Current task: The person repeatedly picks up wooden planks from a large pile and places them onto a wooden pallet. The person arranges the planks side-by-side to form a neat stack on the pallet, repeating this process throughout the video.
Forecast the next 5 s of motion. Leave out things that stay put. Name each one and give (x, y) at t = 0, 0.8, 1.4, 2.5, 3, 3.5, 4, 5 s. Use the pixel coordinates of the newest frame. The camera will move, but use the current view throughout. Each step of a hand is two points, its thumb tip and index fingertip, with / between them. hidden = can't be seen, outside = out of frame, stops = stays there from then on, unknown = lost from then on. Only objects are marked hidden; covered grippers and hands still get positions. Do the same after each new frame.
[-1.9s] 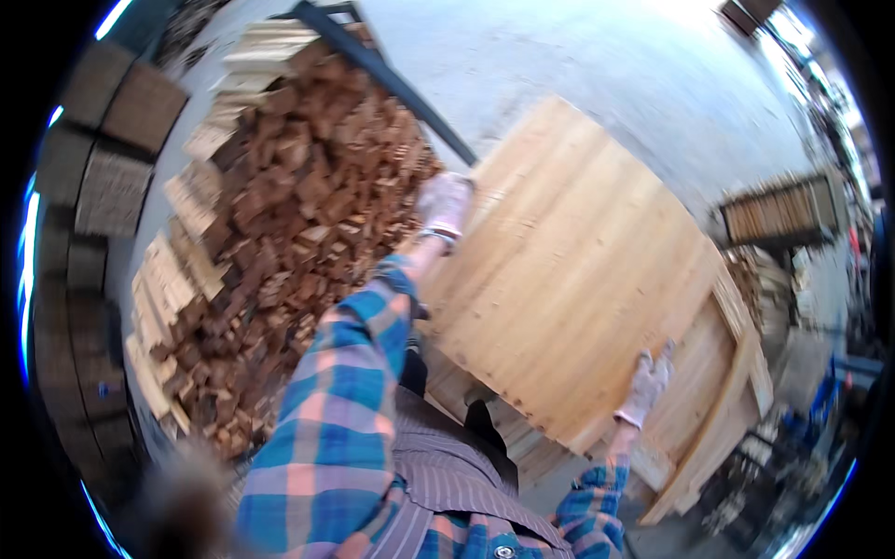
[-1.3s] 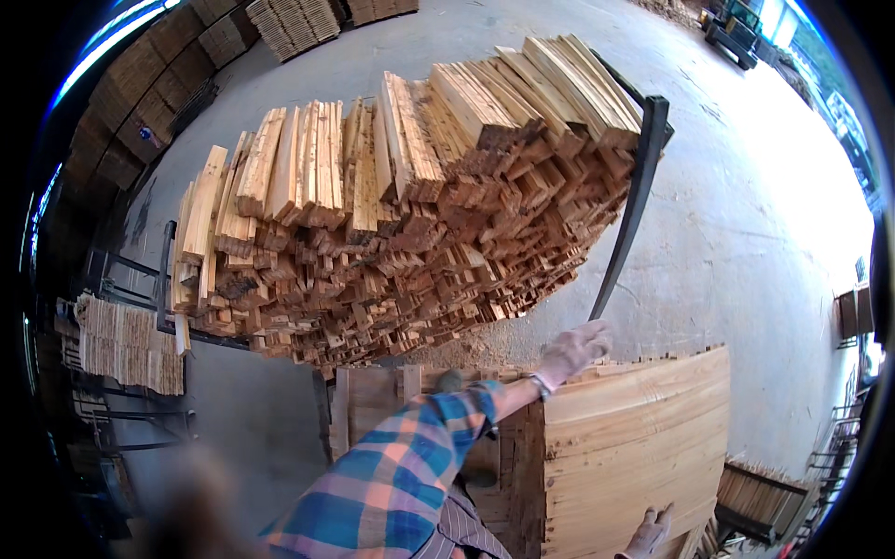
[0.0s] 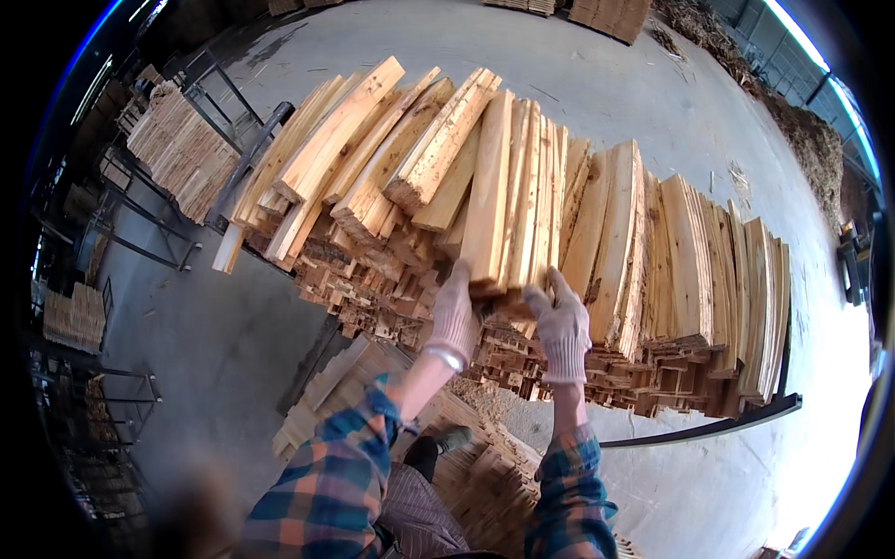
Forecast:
bundle of wooden planks: (515, 196) (516, 271) (509, 344) (631, 543) outside outside outside outside
left hand: (456, 261)/(482, 279) (420, 326)/(442, 327) (426, 423)/(440, 411) (515, 488)/(529, 462) outside outside outside outside
right hand: (528, 294)/(561, 275) (508, 345)/(538, 328) (543, 404)/(542, 383) outside/(645, 552) outside outside outside outside

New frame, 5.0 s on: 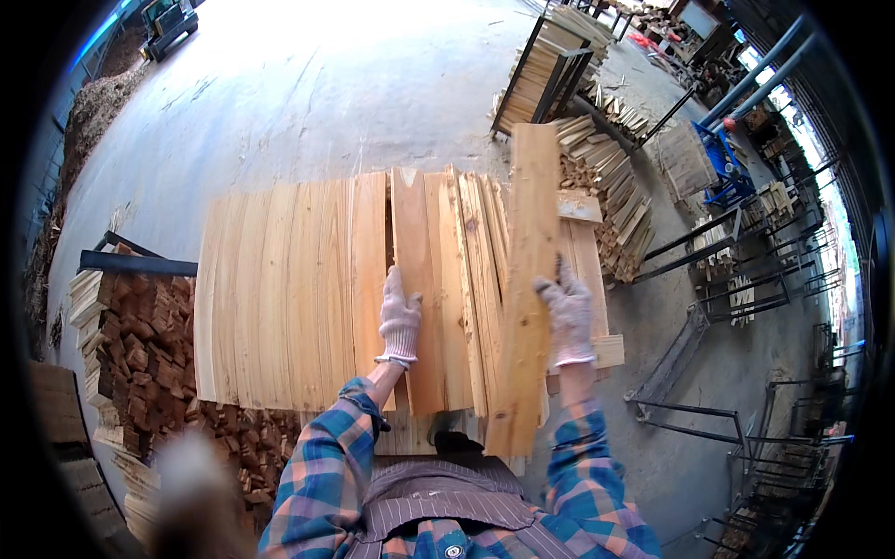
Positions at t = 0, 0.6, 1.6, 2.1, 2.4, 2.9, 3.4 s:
bundle of wooden planks: (450, 286) (456, 285) (486, 297) hidden hidden hidden hidden
tan plank with oval grain: (530, 286) (364, 297) (317, 306) stops
left hand: (415, 293)/(392, 266) (363, 294)/(360, 288) (345, 312)/(307, 289) stops
right hand: (539, 280)/(551, 252) (430, 304)/(451, 257) (559, 299)/(564, 292) (484, 300)/(484, 295) (442, 280)/(487, 248) (419, 280)/(476, 241) (451, 302)/(487, 254)

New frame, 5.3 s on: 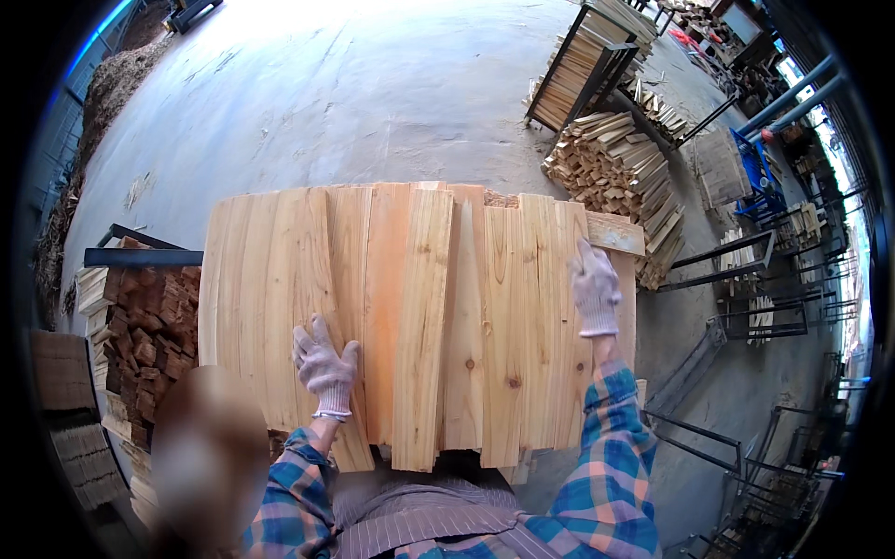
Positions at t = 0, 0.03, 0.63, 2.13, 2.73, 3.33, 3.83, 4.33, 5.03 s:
tan plank with oval grain: (320, 328) (318, 330) (321, 330) (280, 310) (285, 310) (293, 237) (282, 247) (284, 309) (358, 314)
yellowish straight-grained plank: (422, 328) (422, 328) (426, 324) (469, 474) (471, 450) (638, 319) (660, 305) (637, 315) hidden
left hand: (351, 348)/(313, 320) (351, 349)/(313, 321) (355, 352)/(318, 322) (293, 341)/(269, 308) (299, 343)/(274, 308) (284, 348)/(265, 315) (276, 353)/(259, 323) (295, 347)/(274, 317) (301, 417)/(296, 379)
right hand: (558, 266)/(569, 246) (551, 238)/(560, 216) (428, 178)/(446, 184) (502, 473)/(503, 466) (487, 441)/(525, 443) (613, 316)/(656, 280) (639, 287)/(672, 273) (638, 295)/(647, 276) (278, 397)/(285, 367)

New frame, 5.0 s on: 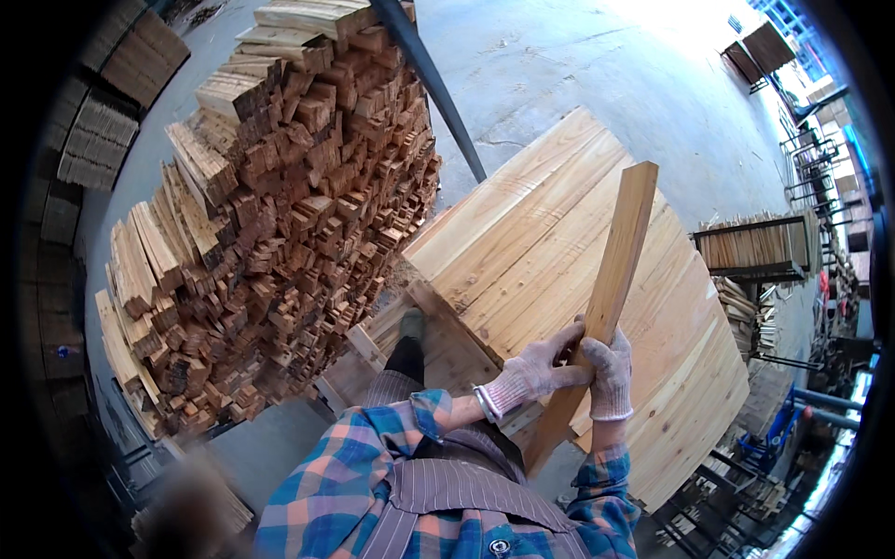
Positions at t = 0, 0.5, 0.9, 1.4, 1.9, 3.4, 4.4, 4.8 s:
tan plank with oval grain: (604, 307) (539, 307) (523, 301) (456, 362) (482, 345) (520, 329) stops
left hand: (586, 375)/(579, 332) (406, 314)/(402, 302) (428, 294)/(411, 284) (435, 347)/(446, 332) (450, 294)/(444, 282) (504, 136)/(485, 134) (506, 251)/(467, 197) (264, 257)/(244, 265)
right hand: (584, 345)/(585, 317) (526, 344)/(541, 301) (514, 337)/(521, 298) (460, 404)/(469, 357) (583, 385)/(606, 357) (682, 468)/(693, 475) (673, 387)/(687, 367) (488, 324)/(480, 281)

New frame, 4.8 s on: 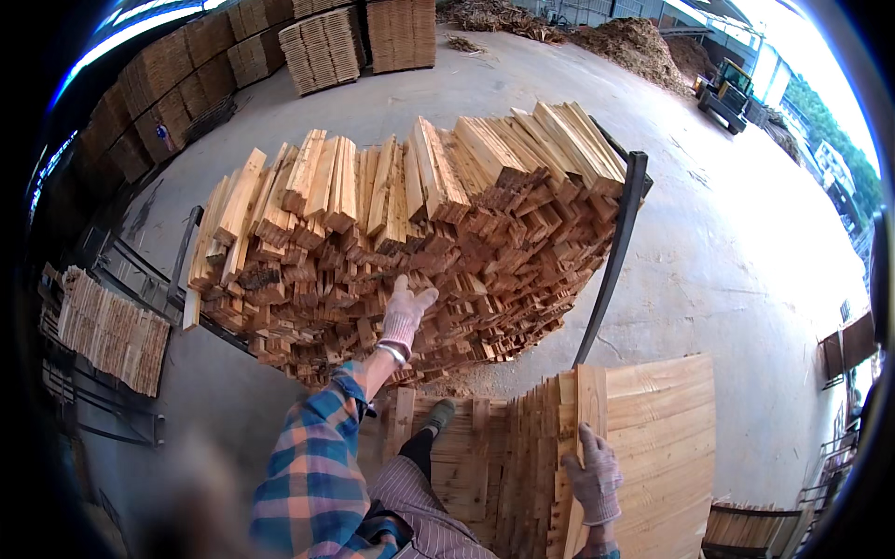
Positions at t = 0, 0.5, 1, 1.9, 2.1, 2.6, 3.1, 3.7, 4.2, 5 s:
rough-edged wooden plank: (427, 168) (448, 159) (413, 253) (665, 463) (673, 479) (704, 451) (704, 452) (706, 439) stops
brownish grained plank: (438, 168) (459, 158) (434, 244) (683, 458) (683, 475) (712, 447) (714, 450) outside outside outside
left hand: (435, 290)/(407, 278) (452, 201)/(446, 205) (439, 378)/(439, 365) (606, 488)/(610, 451) (618, 452)/(632, 421) (608, 458)/(624, 428) (603, 453)/(621, 422) (601, 440)/(620, 412) (603, 431)/(622, 408) (609, 447)/(626, 418)
right hand: (567, 460)/(586, 429) (496, 388)/(510, 369) (447, 297)/(454, 288) (640, 503)/(682, 462) (647, 503)/(684, 478) (693, 464)/(714, 433) (699, 455)/(717, 427) outside outside outside

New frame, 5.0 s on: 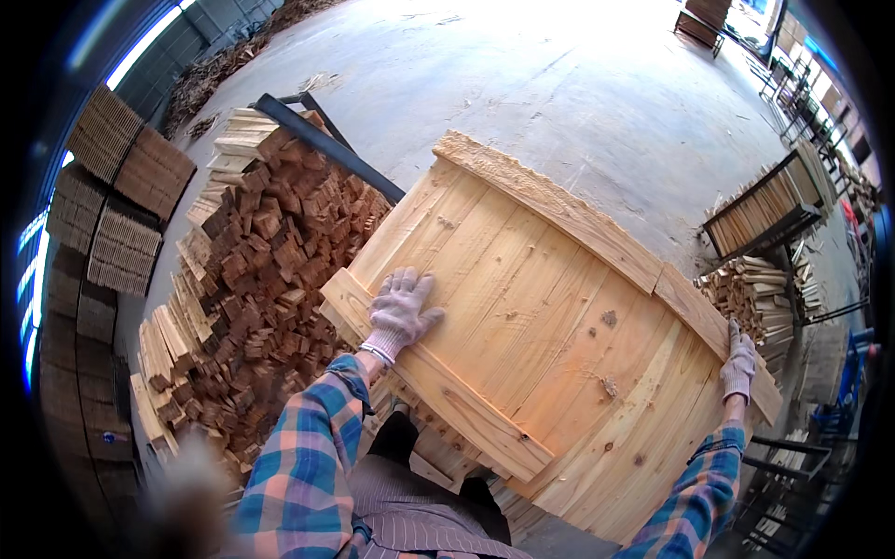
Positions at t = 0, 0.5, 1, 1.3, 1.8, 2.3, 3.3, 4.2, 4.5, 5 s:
orange-tinted plank: hidden hidden (179, 272) (185, 266) (181, 304) (262, 377) (626, 477) (640, 492) (578, 522) (578, 522)
pale pinkish plank: hidden hidden (176, 278) (186, 270) (198, 309) (290, 371) (481, 287) (487, 285) (623, 337) (740, 408)
left hand: (441, 313)/(429, 276) (450, 313)/(436, 277) (383, 299)/(362, 268) (217, 284)/(230, 292) (243, 351)/(251, 345) (306, 428)/(318, 419) (377, 362)/(408, 305) (492, 333)/(475, 280) (611, 459)/(609, 385) (393, 430)/(379, 390)
right hand: (742, 355)/(737, 323) (646, 381)/(662, 337) (491, 424)/(488, 390) (354, 395)/(346, 359) (266, 339)/(283, 321) (268, 391)/(285, 351) (637, 499)/(643, 464) (641, 487)/(645, 459) (658, 463)/(678, 419) (646, 411)/(669, 379)

